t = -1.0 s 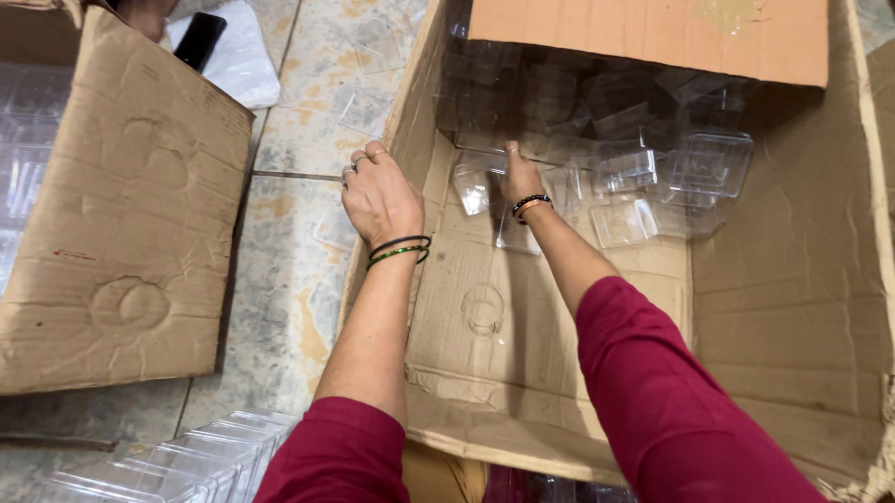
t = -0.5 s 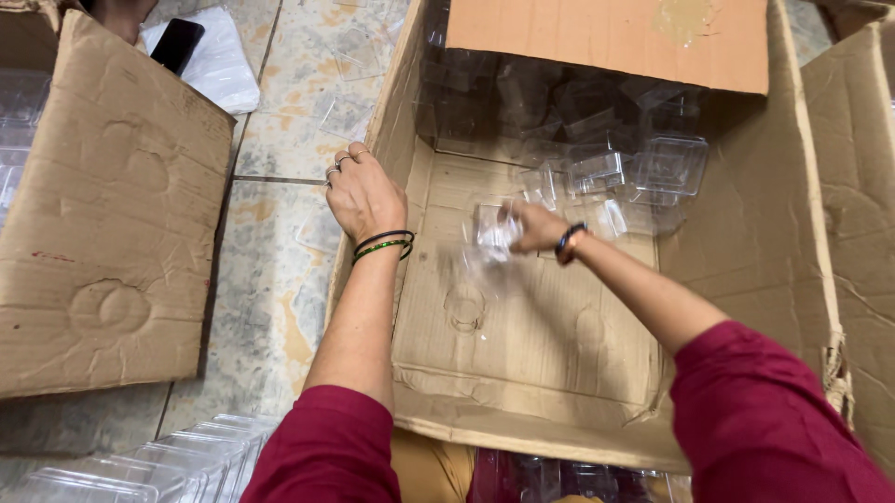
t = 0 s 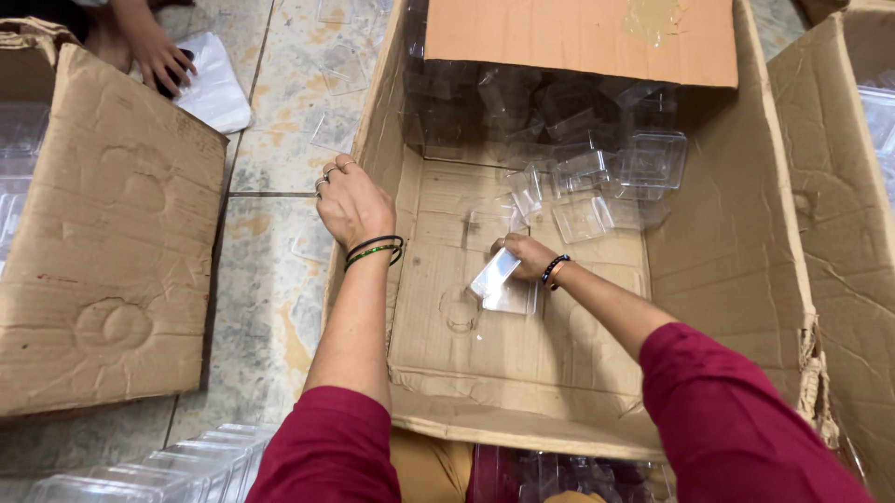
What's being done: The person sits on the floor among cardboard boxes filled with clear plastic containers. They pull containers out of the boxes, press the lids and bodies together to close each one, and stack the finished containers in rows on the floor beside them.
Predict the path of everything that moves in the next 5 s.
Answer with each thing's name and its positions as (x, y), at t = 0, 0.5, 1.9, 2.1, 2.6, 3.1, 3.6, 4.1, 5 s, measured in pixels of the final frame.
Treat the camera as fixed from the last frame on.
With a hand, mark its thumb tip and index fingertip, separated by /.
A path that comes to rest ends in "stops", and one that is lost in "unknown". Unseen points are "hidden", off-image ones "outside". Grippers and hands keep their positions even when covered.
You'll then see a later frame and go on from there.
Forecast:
bunch of clear plastic containers: (501, 275) (711, 434) hidden hidden hidden hidden hidden hidden hidden
bunch of clear plastic containers: (580, 217) (580, 217) (536, 200) (532, 219) (567, 217) (563, 219) (564, 245) outside hidden
left hand: (364, 186)/(346, 170) (368, 170)/(344, 148) (372, 180)/(341, 160) (371, 179)/(340, 158) (364, 181)/(331, 161) (361, 179)/(328, 161) (383, 168)/(338, 127) (526, 357)/(539, 264) outside/(401, 468)
right hand: (496, 270)/(487, 253) (706, 414)/(670, 376) (525, 182)/(537, 160) (525, 212)/(532, 193) (566, 204)/(563, 218) (568, 204)/(554, 225) (583, 244)/(595, 254) (696, 493)/(645, 490) outside/(594, 470)

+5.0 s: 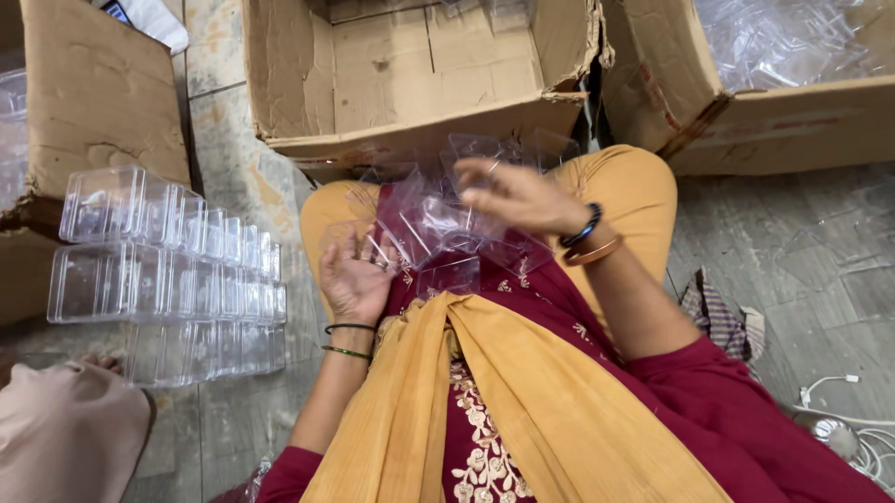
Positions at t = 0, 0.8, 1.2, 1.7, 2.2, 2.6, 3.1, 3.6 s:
clear plastic container body: (375, 251) (347, 247) (348, 248) (325, 260) (416, 240) (409, 223) (449, 226) (420, 221)
clear plastic container lid: hidden (522, 236) (525, 236) (539, 240) (464, 205) (493, 209) (463, 224) (430, 217)
left hand: (332, 245)/(351, 229) (304, 249)/(340, 227) (313, 247)/(347, 225) (298, 253)/(302, 209) (422, 258)/(409, 179) (435, 248)/(409, 172) (476, 273)/(444, 186) (436, 233)/(421, 175)
right hand: (472, 192)/(466, 164) (549, 263)/(550, 232) (529, 258)/(545, 243) (551, 258)/(553, 224) (465, 249)/(469, 182) (474, 254)/(483, 179) (481, 283)/(483, 207) (467, 272)/(461, 196)

